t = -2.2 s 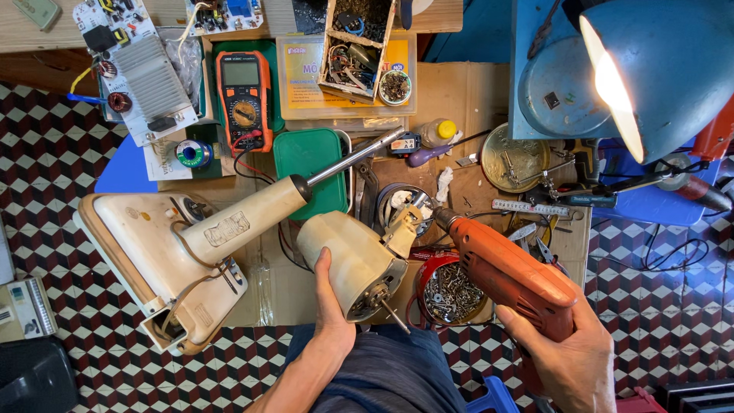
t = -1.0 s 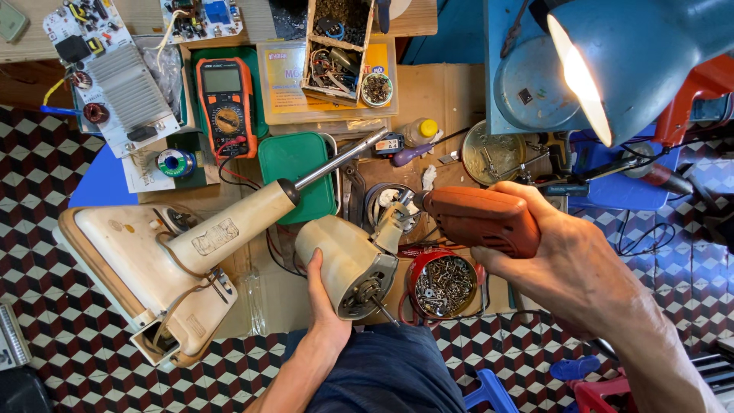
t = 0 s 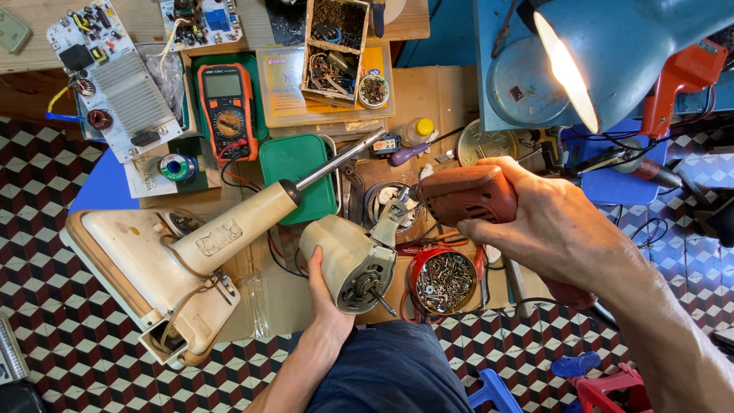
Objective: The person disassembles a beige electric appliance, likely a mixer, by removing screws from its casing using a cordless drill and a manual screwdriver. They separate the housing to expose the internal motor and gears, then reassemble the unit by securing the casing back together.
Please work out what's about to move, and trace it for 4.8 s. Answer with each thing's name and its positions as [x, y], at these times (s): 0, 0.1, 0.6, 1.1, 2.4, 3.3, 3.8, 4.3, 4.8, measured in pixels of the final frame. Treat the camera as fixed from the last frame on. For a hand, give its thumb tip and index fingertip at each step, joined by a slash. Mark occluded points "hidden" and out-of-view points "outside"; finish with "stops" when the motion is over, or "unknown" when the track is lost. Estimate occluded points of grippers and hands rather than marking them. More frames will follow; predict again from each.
orange electric drill: [476, 197] [477, 198] [471, 195] [456, 195] [456, 192] [453, 192] [463, 188] [457, 191] [457, 189]
right hand: [459, 225]/[476, 178] [466, 225]/[482, 179] [456, 222]/[476, 178] [445, 229]/[464, 184] [447, 222]/[468, 179] [438, 220]/[463, 183] [449, 216]/[474, 184] [449, 222]/[468, 182] [444, 216]/[468, 179]

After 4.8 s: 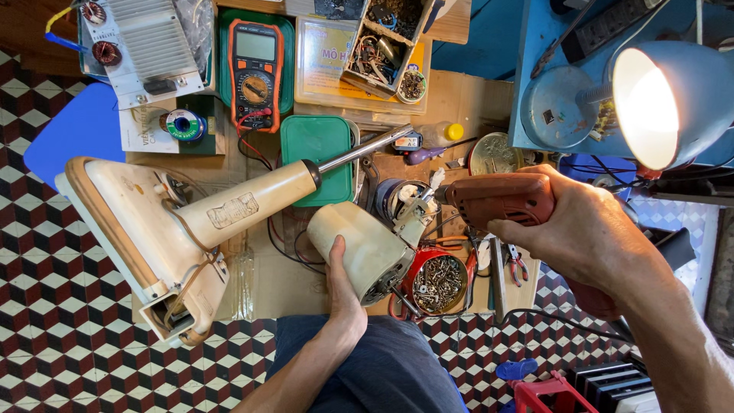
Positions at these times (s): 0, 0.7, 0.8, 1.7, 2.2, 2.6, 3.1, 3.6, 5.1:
right hand: [494, 227]/[516, 193] [490, 230]/[510, 194] [491, 231]/[511, 194] [486, 227]/[506, 191] [479, 227]/[505, 195] [485, 226]/[504, 188] [480, 226]/[503, 190] stops

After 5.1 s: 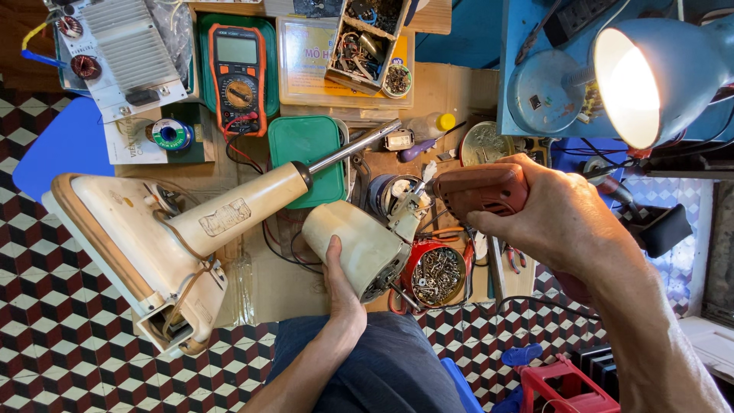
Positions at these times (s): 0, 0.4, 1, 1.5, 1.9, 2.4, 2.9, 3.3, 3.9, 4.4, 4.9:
orange electric drill: [487, 193] [488, 193] [486, 194] [485, 196] [486, 203] [482, 200] [478, 188] [487, 198] [486, 200] [499, 192] [503, 192]
right hand: [466, 217]/[490, 184] [467, 217]/[490, 184] [469, 217]/[490, 183] [469, 219]/[487, 185] [470, 227]/[489, 191] [466, 229]/[484, 191] [465, 219]/[484, 178] [470, 220]/[491, 188] [469, 225]/[486, 192] [467, 218]/[477, 178] [461, 197]/[475, 174]

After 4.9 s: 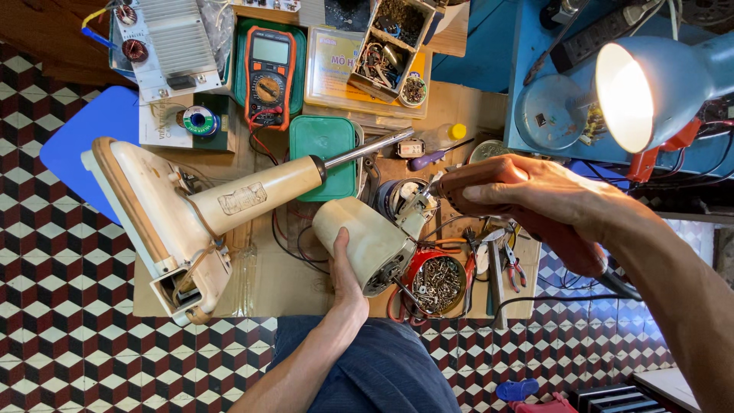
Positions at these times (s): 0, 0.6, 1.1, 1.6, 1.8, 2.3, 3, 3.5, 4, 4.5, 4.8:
orange electric drill: [507, 193] [505, 178] [499, 178] [495, 182] [525, 202] [529, 346] [509, 275] [495, 253] [496, 249] [505, 256] [505, 256]
beige motor housing: [364, 244] [366, 241] [366, 240] [364, 240] [364, 241] [360, 240] [355, 257] [361, 251] [365, 249] [331, 275] [333, 280]
left hand: [341, 234]/[346, 237] [344, 232]/[344, 239] [342, 230]/[342, 236] [341, 230]/[339, 239] [339, 228]/[342, 232] [337, 227]/[351, 225] [333, 246]/[349, 235] [341, 242]/[353, 232] [348, 236]/[364, 229] [320, 271]/[323, 256] [335, 291]/[319, 259]
right hand: [469, 192]/[482, 179] [471, 172]/[484, 167] [472, 182]/[484, 173] [471, 190]/[489, 181] [509, 207]/[521, 191] [557, 349]/[537, 334] [529, 269]/[501, 257] [512, 247]/[502, 244] [511, 252]/[527, 245] [440, 270]/[433, 261] [432, 246]/[433, 236]

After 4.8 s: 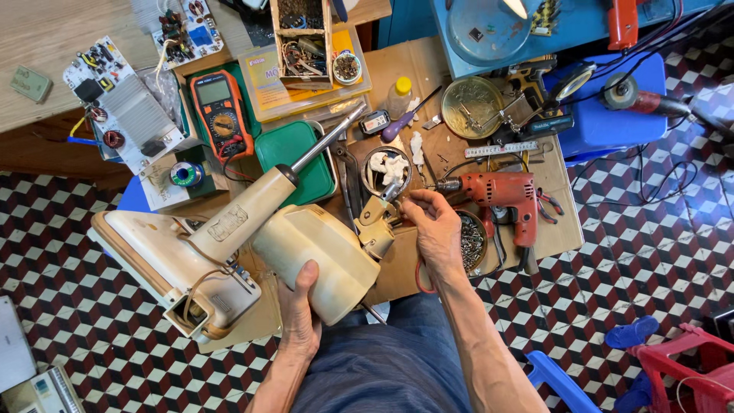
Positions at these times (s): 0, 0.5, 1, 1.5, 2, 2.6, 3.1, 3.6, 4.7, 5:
beige motor housing: [317, 262] [326, 251] [328, 239] [326, 239] [323, 239] [306, 244] [259, 229] [279, 265] [382, 277] [378, 261]
left hand: [310, 267]/[307, 248] [344, 272]/[291, 235] [349, 259]/[292, 226] [345, 257]/[288, 224] [344, 262]/[285, 227] [310, 253]/[273, 231] [246, 234]/[254, 217] [249, 262]/[274, 246] [341, 233]/[344, 219] [361, 254]/[360, 240]
right hand: [407, 204]/[410, 194] [416, 192]/[415, 189] [408, 188]/[415, 184] [414, 181]/[402, 185] [405, 184]/[400, 188] [431, 202]/[431, 199] [470, 262]/[469, 256] [482, 263]/[478, 260] [541, 221]/[547, 197] [548, 197]/[544, 205]

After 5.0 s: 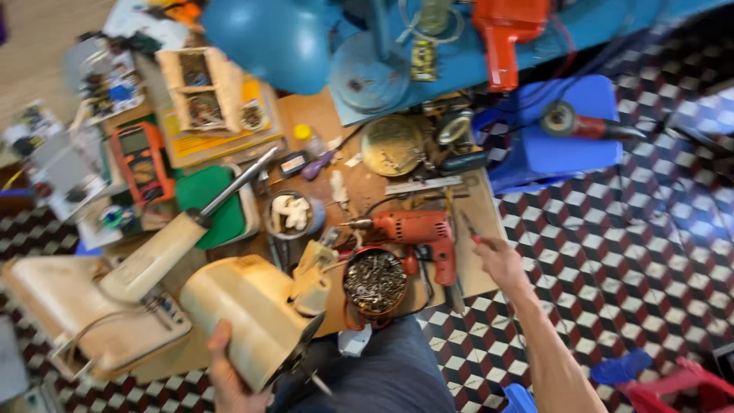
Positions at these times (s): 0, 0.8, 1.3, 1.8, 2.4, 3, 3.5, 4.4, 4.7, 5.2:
beige motor housing: [252, 317] [206, 316] [196, 316] [192, 316] [199, 314] [194, 321] [200, 315] [196, 319] stops
red-handled pliers: [477, 237] [313, 280] [308, 279] [309, 278] [328, 275] [305, 283] [309, 280] [304, 282] [303, 282] [317, 279]
left hand: [219, 314]/[246, 293] [197, 340]/[207, 305] [204, 342]/[180, 300] [205, 343]/[173, 296] [207, 329]/[171, 293] [216, 350]/[158, 298] [226, 346]/[157, 294] [213, 345]/[164, 298] stops
right hand: [476, 243]/[477, 250] [342, 288]/[346, 291] [342, 290]/[345, 283] [341, 285]/[345, 278] [366, 278]/[367, 258] [334, 287]/[344, 296] [340, 285]/[346, 296] [333, 288]/[338, 278] [334, 287]/[339, 284] [362, 286]/[354, 253]

